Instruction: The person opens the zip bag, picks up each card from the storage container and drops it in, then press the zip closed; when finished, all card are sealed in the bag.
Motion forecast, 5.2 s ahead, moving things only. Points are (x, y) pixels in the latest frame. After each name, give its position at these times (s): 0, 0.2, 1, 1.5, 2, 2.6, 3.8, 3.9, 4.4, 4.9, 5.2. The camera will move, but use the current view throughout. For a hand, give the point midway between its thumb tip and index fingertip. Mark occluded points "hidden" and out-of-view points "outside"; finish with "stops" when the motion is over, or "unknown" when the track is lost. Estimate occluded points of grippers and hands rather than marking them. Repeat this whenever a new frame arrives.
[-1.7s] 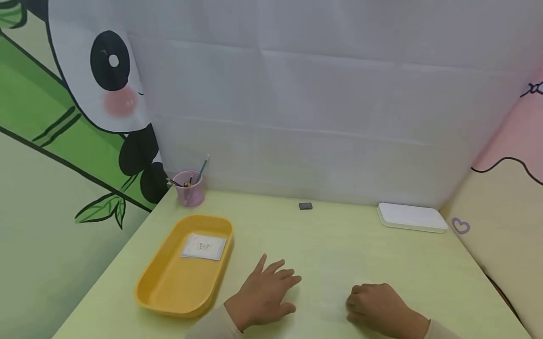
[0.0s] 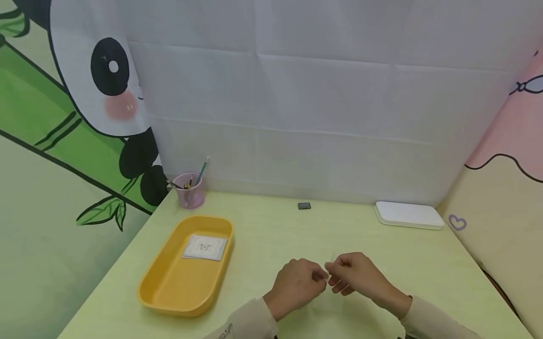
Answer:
clear zip bag: (335, 290) (335, 289) (333, 287) (335, 289) (338, 298) (330, 282) (323, 295) (322, 295) (322, 284) stops
left hand: (318, 281) (317, 279) (319, 270) (317, 278) (311, 284) (297, 275) (301, 284) (299, 283) (302, 273) stops
right hand: (320, 269) (320, 267) (325, 266) (324, 273) (324, 278) (334, 274) (322, 299) (322, 295) (320, 280) (323, 267) (311, 265)

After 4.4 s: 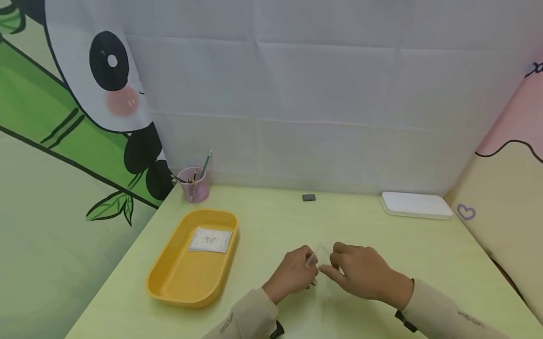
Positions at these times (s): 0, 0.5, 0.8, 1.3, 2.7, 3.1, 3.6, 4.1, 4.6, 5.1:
clear zip bag: (327, 276) (327, 272) (326, 273) (326, 273) (331, 269) (337, 268) (344, 264) stops
left hand: (307, 265) (306, 266) (307, 263) (310, 261) (284, 251) (202, 235) (201, 230) (204, 235) stops
right hand: (324, 273) (328, 260) (315, 257) (307, 261) (313, 258) (319, 257) (328, 254) stops

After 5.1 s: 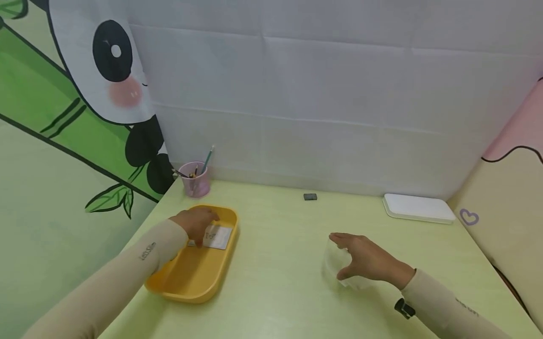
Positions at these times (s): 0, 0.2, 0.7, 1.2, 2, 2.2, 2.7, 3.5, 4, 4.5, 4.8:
white card with a drawing: (213, 236) (213, 236) (215, 238) (215, 238) (222, 218) (240, 224) (275, 233) (310, 244) (318, 250) (323, 251) (327, 252)
left hand: (204, 233) (202, 236) (200, 240) (201, 241) (209, 217) (226, 222) (259, 234) (294, 245) (300, 253) (302, 254) (310, 250)

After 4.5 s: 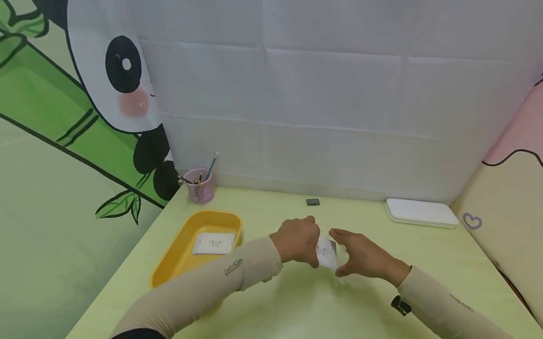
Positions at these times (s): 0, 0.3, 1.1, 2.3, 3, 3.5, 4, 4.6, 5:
white card with a drawing: (325, 252) (329, 253) (335, 254) (336, 255) (336, 258) (339, 260) (338, 267) stops
left hand: (305, 256) (313, 253) (309, 256) (304, 256) (228, 225) (209, 228) (208, 229) (206, 234) (208, 243)
right hand: (325, 252) (324, 248) (322, 247) (318, 248) (317, 250) (319, 255) (324, 259) (314, 246) (313, 244)

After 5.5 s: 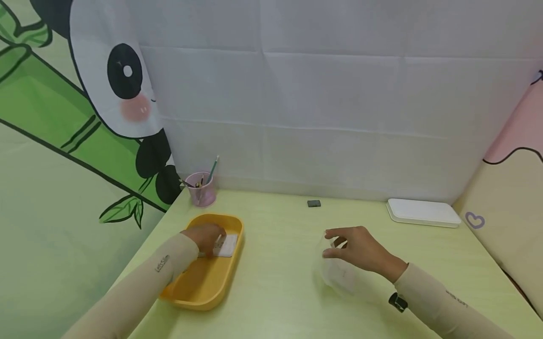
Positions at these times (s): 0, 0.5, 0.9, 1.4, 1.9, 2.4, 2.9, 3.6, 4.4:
white card with a drawing: (221, 245) (221, 245) (222, 243) (237, 221) (290, 241) (300, 246) (308, 252) (317, 253) (329, 256)
left hand: (212, 246) (210, 247) (210, 247) (224, 223) (276, 241) (286, 244) (291, 250) (297, 251) (305, 259)

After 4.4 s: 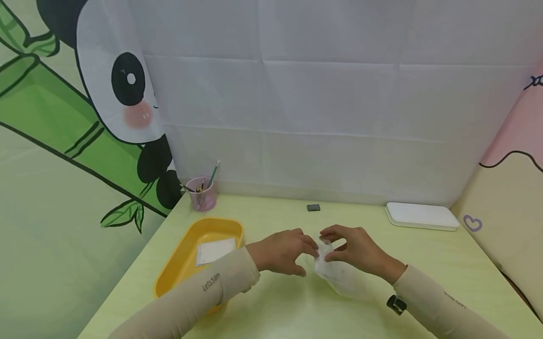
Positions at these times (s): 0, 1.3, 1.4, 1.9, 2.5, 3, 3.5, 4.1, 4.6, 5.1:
white card with a drawing: (327, 262) (337, 269) (338, 271) (339, 275) (339, 278) (341, 269) (341, 266) stops
left hand: (303, 264) (299, 259) (288, 251) (219, 229) (214, 237) (215, 239) (210, 251) (205, 254) (197, 254) (196, 253)

